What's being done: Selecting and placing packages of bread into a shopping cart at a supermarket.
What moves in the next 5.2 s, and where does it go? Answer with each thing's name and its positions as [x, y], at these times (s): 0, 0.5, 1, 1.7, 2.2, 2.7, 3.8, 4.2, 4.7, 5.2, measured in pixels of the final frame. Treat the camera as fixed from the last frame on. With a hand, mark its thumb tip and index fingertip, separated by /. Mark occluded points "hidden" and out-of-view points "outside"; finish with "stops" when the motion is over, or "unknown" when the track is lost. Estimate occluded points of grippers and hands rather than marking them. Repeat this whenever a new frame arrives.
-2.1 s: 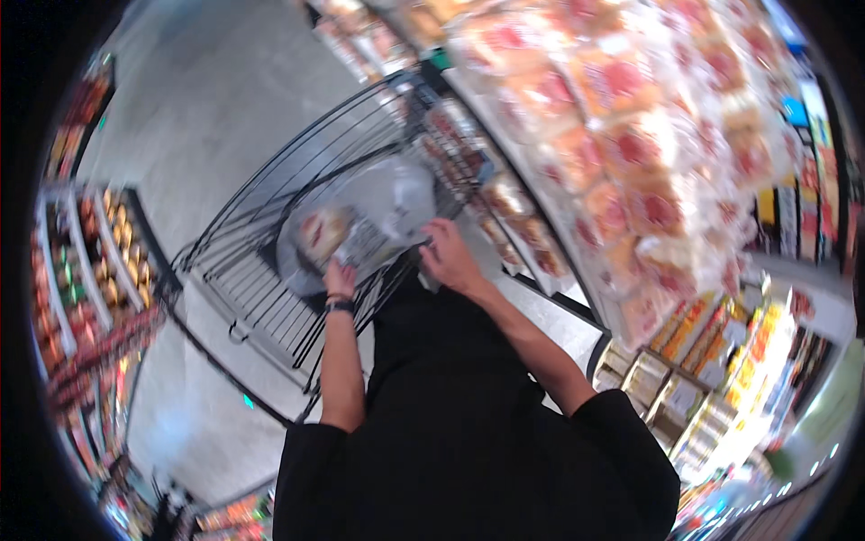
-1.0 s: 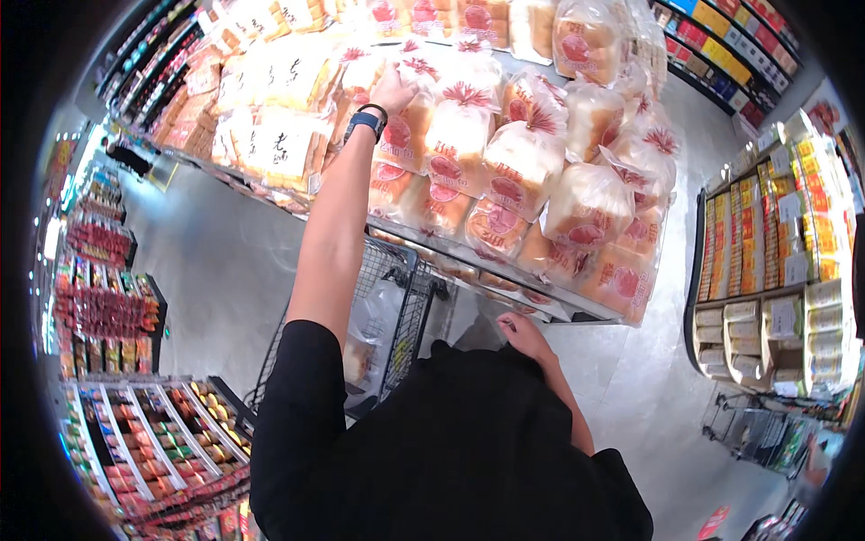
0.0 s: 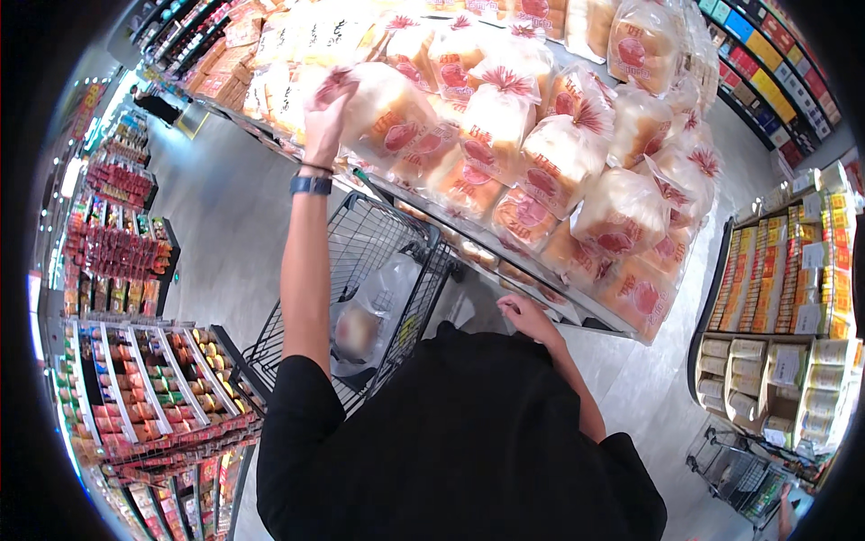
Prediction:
translucent plastic shopping bag: [374, 311] hidden hidden [373, 300] [353, 322] [363, 323] [367, 318] [379, 311] stops
bread loaf in red-printed bag: [388, 115] [374, 271] [306, 330] [313, 345] [361, 328] [381, 345] stops
bread loaf in red-printed bag: [495, 128] [495, 128] [495, 128] [495, 128] [495, 128] [495, 128] [495, 128] [495, 128] [495, 128] [476, 137]
left hand: [346, 92]/[343, 75] [271, 256]/[280, 231] [240, 349]/[238, 332] [304, 344]/[297, 340] [362, 325]/[355, 331] [380, 351]/[375, 354] [377, 355]/[369, 342] [370, 297]/[369, 288] [477, 114]/[460, 84] [467, 114]/[464, 102]
right hand: [503, 308]/[499, 303] [479, 256]/[436, 265] [393, 300]/[376, 307] [389, 314]/[384, 291] [381, 285]/[378, 271] [392, 286]/[387, 274] [406, 288]/[404, 281] [448, 303]/[444, 299] [509, 306]/[504, 301] [512, 304]/[506, 298]

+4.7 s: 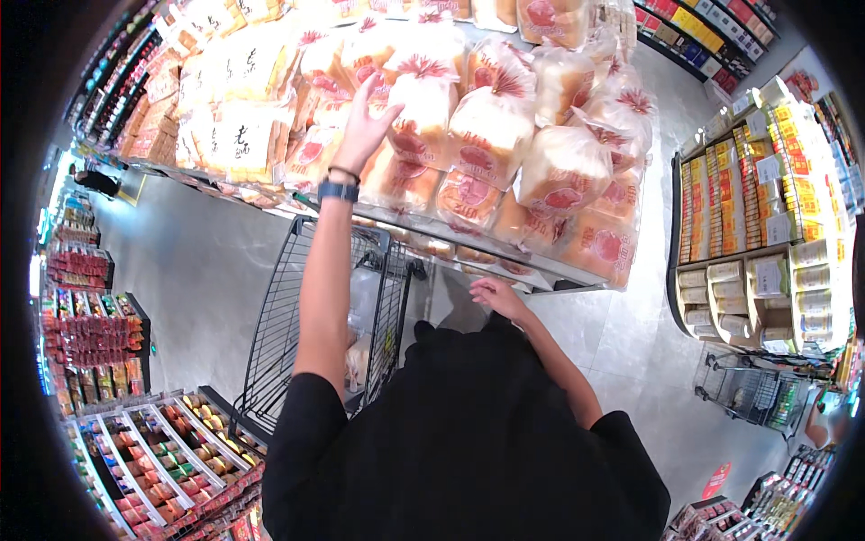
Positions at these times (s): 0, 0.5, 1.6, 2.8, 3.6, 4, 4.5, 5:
translucent plastic shopping bag: [361, 325] [361, 325] [361, 325] [339, 330] [335, 335] stops
bread loaf in red-printed bag: [420, 119] [415, 130] [390, 324] [295, 366] [323, 324] stops
left hand: [400, 108]/[378, 82] [391, 109]/[386, 98] [316, 321]/[321, 303] [301, 370]/[294, 366] [331, 325]/[328, 323] [341, 327]/[335, 326] [350, 343]/[332, 346] [330, 319]/[326, 313]
right hand: [476, 288]/[470, 286] [478, 286]/[472, 282] [443, 267]/[411, 287] [350, 320]/[340, 294] [346, 307]/[347, 299] [338, 308]/[341, 301] [349, 312]/[346, 302] [415, 303]/[410, 301]

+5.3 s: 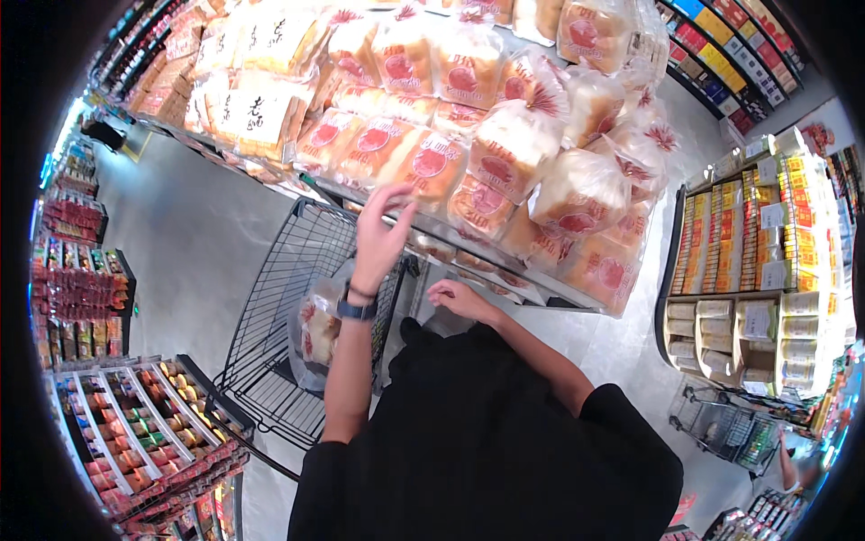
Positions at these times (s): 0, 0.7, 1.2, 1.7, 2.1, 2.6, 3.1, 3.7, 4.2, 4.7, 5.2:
bread loaf in red-printed bag: [512, 149] [499, 144] [375, 281] [321, 341] [259, 378] [289, 341] [324, 318] [350, 318] [348, 322] hidden hidden
left hand: [413, 206]/[408, 187] [473, 130]/[473, 109] [299, 234]/[303, 226] [252, 334]/[253, 325] [240, 377]/[234, 373] [289, 345]/[281, 341] [331, 322]/[323, 318] [358, 326]/[352, 325] [331, 335]/[323, 325] [426, 249]/[427, 229] [611, 181]/[595, 146]
right hand: [434, 296]/[428, 293] [463, 294]/[455, 291] [441, 259]/[404, 271] [377, 305]/[355, 324] [365, 331]/[361, 332] [345, 304]/[346, 289] [341, 294]/[342, 297] [342, 301]/[345, 297] [369, 310]/[367, 311] [445, 308]/[441, 309] [503, 300]/[492, 297]

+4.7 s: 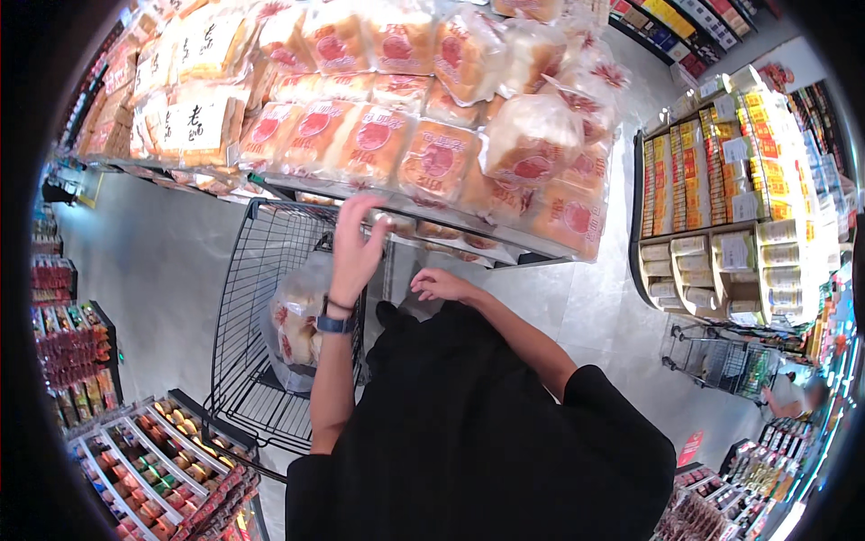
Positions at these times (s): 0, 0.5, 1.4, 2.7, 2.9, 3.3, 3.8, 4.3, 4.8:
translucent plastic shopping bag: [300, 322] [300, 322] hidden [284, 330] [281, 331] [281, 328] [274, 334] [276, 336] [279, 327]
bread loaf in red-printed bag: [531, 141] [538, 148] [388, 258] [256, 346] [271, 322] [270, 312] [272, 311] [288, 294] [301, 278]
left hand: [383, 220]/[381, 199] [566, 123]/[544, 92] [319, 210]/[320, 207] [241, 361]/[236, 359] [264, 335]/[255, 332] [260, 324]/[253, 321] [264, 318]/[258, 313] [284, 297]/[280, 298] [305, 282]/[302, 282]
right hand: [415, 281]/[411, 283] [472, 262]/[460, 261] [452, 222]/[411, 236] [300, 282]/[301, 288] [296, 273]/[295, 279] [294, 270]/[296, 265] [282, 280]/[282, 276] [286, 280]/[287, 276] [293, 275]/[294, 274]

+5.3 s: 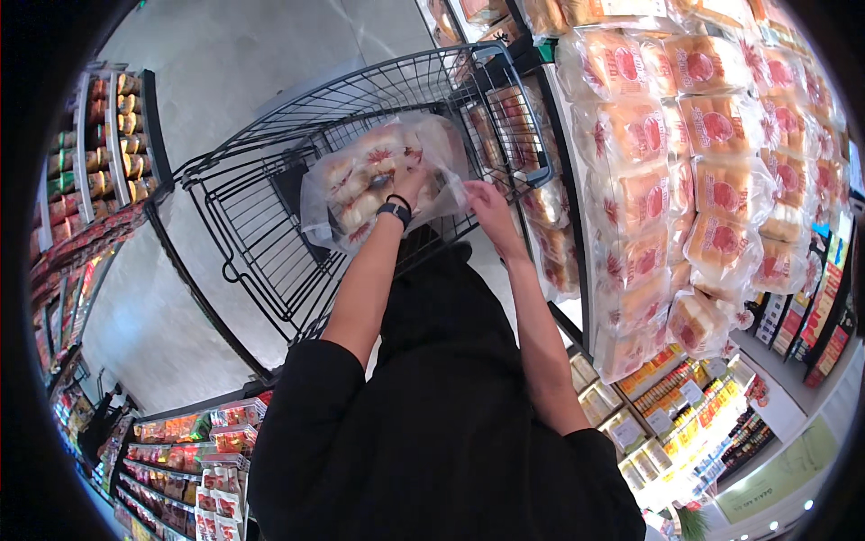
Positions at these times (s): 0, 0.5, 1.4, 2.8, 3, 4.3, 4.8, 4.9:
translucent plastic shopping bag: [384, 180] [396, 191] [403, 194] stops
bread loaf in red-printed bag: [359, 214] [359, 214] [359, 214] [377, 213] [377, 212] [369, 271] [510, 343] [532, 344]
left hand: [435, 169]/[430, 160] [429, 222]/[429, 216] [361, 209]/[363, 204] [358, 221]/[358, 216] [364, 215]/[361, 214] [324, 283]/[326, 258] [494, 288]/[502, 256] [550, 288]/[556, 255]
right hand: [474, 196]/[469, 185] [465, 203]/[466, 185] [611, 524]/[608, 504] outside outside/[417, 538] [450, 269]/[448, 254] [554, 306]/[519, 293] [562, 315]/[533, 304]

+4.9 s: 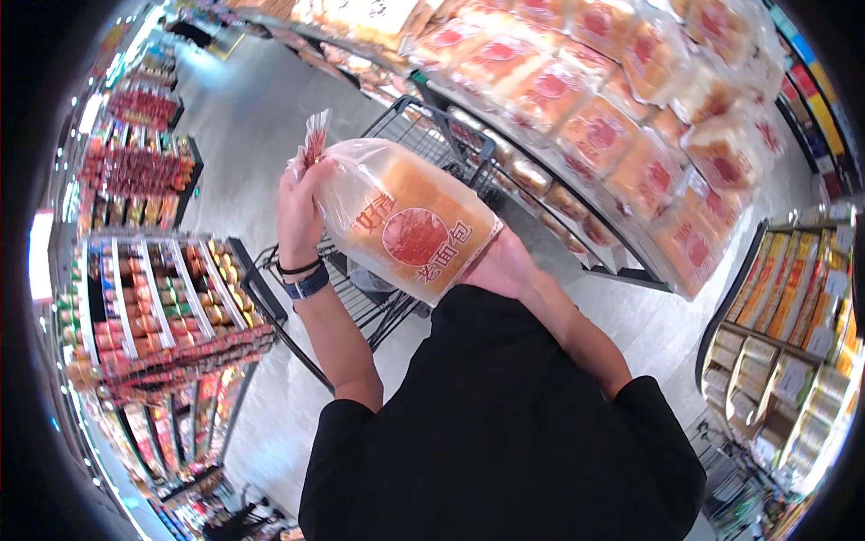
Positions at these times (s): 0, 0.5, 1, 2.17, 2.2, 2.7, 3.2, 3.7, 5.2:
bread loaf in red-printed bag: [379, 241] [379, 241] [379, 241] [379, 241] [379, 241] [379, 241] [379, 241] [381, 243] [415, 237]
bread loaf in red-printed bag: [408, 220] [524, 167] outside outside outside [473, 8] stops
left hand: [324, 161]/[329, 149] [461, 119]/[459, 107] outside [488, 29]/[432, 7] [488, 30]/[432, 8] [418, 208]/[395, 187] [397, 279]/[391, 274] [381, 248]/[364, 237] [304, 218]/[299, 191]
right hand: [485, 209]/[442, 211] [564, 212]/[527, 200] [573, 172]/[548, 166] [545, 175]/[532, 173] [547, 177]/[534, 175] [543, 214]/[527, 214] [509, 252]/[495, 254] [506, 243]/[497, 245] [487, 203]/[445, 215]

